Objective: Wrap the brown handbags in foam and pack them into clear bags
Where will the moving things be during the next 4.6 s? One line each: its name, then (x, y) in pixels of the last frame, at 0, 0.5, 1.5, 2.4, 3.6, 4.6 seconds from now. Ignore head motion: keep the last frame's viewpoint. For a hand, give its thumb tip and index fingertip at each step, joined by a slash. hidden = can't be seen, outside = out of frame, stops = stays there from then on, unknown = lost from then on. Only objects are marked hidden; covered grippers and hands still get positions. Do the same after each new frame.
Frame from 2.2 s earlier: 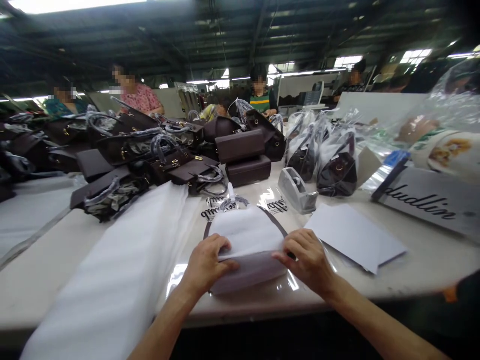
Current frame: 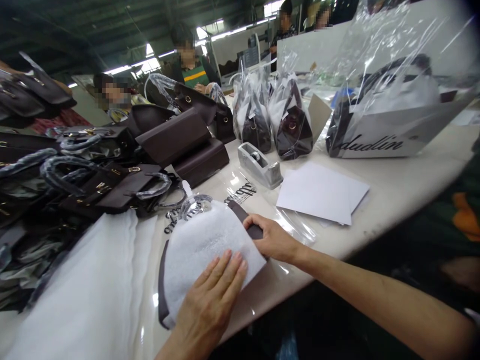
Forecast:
white foam wrapping sheet: (211, 256) (208, 260) (201, 255) (200, 257) (204, 264) (201, 263)
strip of clear tape: hidden hidden (271, 160) (278, 181) (252, 284) (244, 271)
left hand: (227, 286)/(245, 269) (231, 293)/(251, 275) (237, 292)/(250, 274) (234, 294)/(248, 275) (236, 299)/(247, 284) (234, 298)/(246, 283)
right hand: (246, 243)/(246, 233) (264, 225)/(267, 223) (274, 155)/(274, 157) (277, 174)/(281, 179) (251, 288)/(257, 282) (254, 269)/(255, 268)

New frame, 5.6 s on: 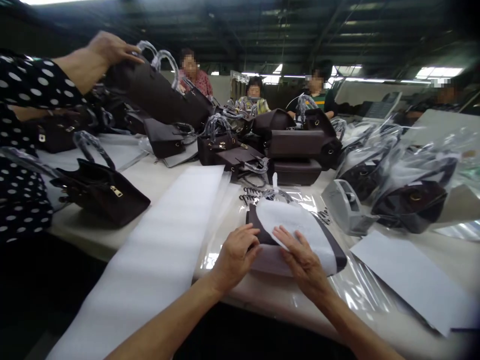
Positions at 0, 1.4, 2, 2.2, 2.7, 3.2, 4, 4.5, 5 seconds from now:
strip of clear tape: hidden (360, 192) (372, 205) (378, 220) (369, 222) (273, 256) (267, 271) (270, 272) hidden
right hand: (282, 251)/(273, 233) (360, 201)/(355, 201) (376, 198)/(375, 204) (383, 217)/(382, 223) (368, 225)/(369, 232) (276, 253)/(275, 267) (270, 274)/(271, 279) (270, 273)/(269, 282) (275, 279)/(260, 273)

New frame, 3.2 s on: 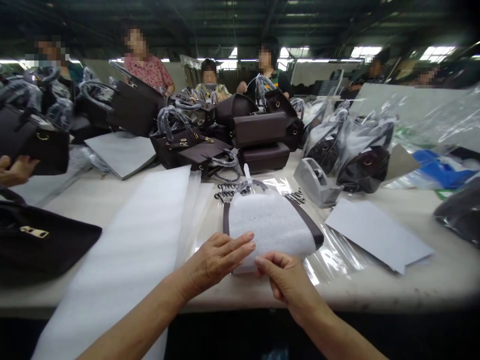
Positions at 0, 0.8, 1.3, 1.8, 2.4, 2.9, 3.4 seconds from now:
brown handbag: (270, 228) (270, 228) (270, 228) (270, 228) (270, 228) (273, 231) (289, 194)
white foam wrapping sheet: (270, 228) (270, 229) (272, 231) (272, 225) (272, 224) (274, 228) (296, 188)
strip of clear tape: (254, 260) (252, 275) (256, 274) hidden hidden hidden hidden
left hand: (239, 260)/(252, 248) (242, 265)/(258, 261) (242, 262)/(259, 261) (247, 263)/(259, 261) (247, 261)/(257, 259) (249, 272)/(256, 269) (247, 300)/(254, 280)
right hand: (257, 257)/(259, 271) (256, 278)/(258, 282) (256, 275)/(257, 285) (262, 280)/(246, 278) (271, 176)/(269, 171) (245, 176)/(253, 179) (300, 110)/(305, 124)

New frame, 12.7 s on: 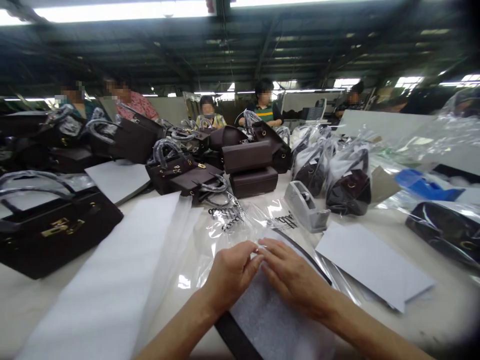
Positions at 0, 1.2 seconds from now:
clear plastic bag with black logo: (263, 250) (249, 259)
left hand: (260, 258)/(258, 262) (204, 322)/(209, 314)
right hand: (266, 268)/(253, 251) outside

